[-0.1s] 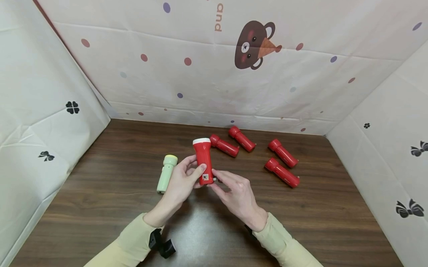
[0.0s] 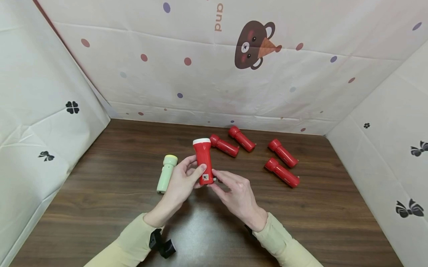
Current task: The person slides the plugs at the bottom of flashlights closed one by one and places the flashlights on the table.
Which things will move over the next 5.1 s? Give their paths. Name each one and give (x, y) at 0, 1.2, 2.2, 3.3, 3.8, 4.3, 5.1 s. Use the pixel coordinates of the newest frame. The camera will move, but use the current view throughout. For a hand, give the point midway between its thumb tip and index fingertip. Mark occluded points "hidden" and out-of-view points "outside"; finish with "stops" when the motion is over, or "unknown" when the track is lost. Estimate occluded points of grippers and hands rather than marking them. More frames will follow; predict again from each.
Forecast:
red flashlight with white rim: (204, 162) (204, 163) (204, 167) (201, 174) (197, 174) stops
left hand: (204, 163) (204, 164) (203, 168) (200, 175) (196, 175) (195, 176) (193, 176)
right hand: (212, 180) (209, 182) (209, 185) (204, 192) (200, 193) (200, 195) (199, 196)

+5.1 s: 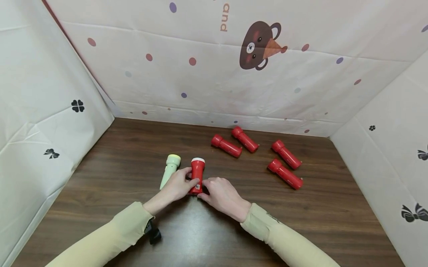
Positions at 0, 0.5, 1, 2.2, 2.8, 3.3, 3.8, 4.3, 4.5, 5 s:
left hand: (196, 176) (195, 176) (194, 177) (192, 175) (194, 167) (201, 163) (206, 159) (213, 158) (216, 156) (218, 154)
right hand: (202, 196) (202, 197) (201, 197) (201, 196) (206, 185) (216, 170) (225, 154) (225, 148) stops

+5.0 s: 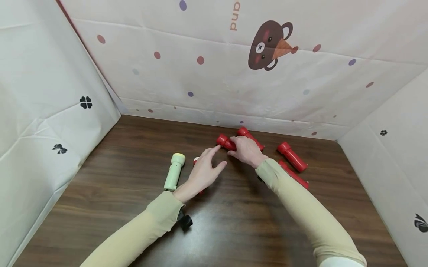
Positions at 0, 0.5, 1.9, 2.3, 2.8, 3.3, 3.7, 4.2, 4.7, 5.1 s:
all-red flashlight: (231, 145) (231, 145) (247, 135) (248, 135) (251, 135) (253, 139) (254, 142) (254, 146) (250, 150) (247, 154)
left hand: (224, 154) (227, 152) (243, 148) (246, 149) (251, 150) (253, 153) (254, 159) (253, 165) (250, 170) (247, 174)
right hand: (230, 147) (233, 147) (249, 135) (250, 136) (254, 136) (256, 139) (258, 141) (257, 147) (254, 151) (251, 156)

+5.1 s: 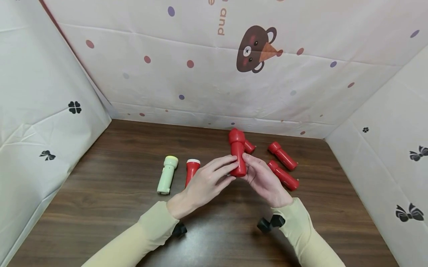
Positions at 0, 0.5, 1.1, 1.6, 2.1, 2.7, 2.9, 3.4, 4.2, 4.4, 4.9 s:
all-red flashlight: (237, 154) (234, 158) (233, 159) stops
left hand: (238, 173) (234, 178) (232, 180) stops
right hand: (241, 155) (238, 161) (236, 162) stops

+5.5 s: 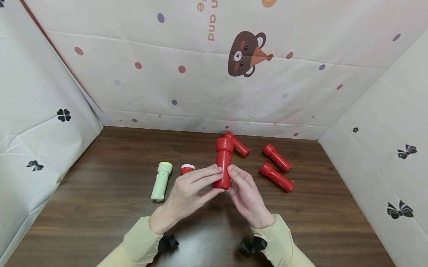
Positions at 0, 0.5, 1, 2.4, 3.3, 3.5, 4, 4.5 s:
all-red flashlight: (223, 163) (222, 164) (222, 164) (221, 170) (221, 171) (222, 171) (222, 171) (218, 171)
left hand: (225, 185) (224, 185) (224, 185) (210, 164) (217, 158) (219, 158) (219, 156) (215, 157)
right hand: (227, 167) (224, 168) (224, 167) (223, 171) (222, 174) (223, 174) (222, 172) (219, 173)

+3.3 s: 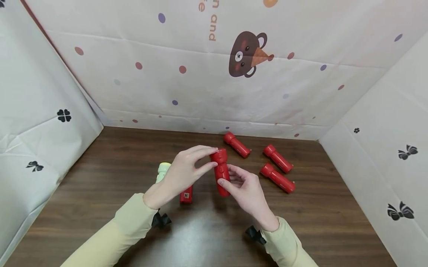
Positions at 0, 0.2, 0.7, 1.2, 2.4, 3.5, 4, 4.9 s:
all-red flashlight: (221, 172) (223, 172) (222, 171) (219, 171) (216, 179) (214, 182) stops
left hand: (218, 159) (219, 159) (220, 157) (216, 158) (215, 167) (214, 171) stops
right hand: (223, 175) (223, 175) (223, 173) (219, 174) (216, 181) (214, 188) stops

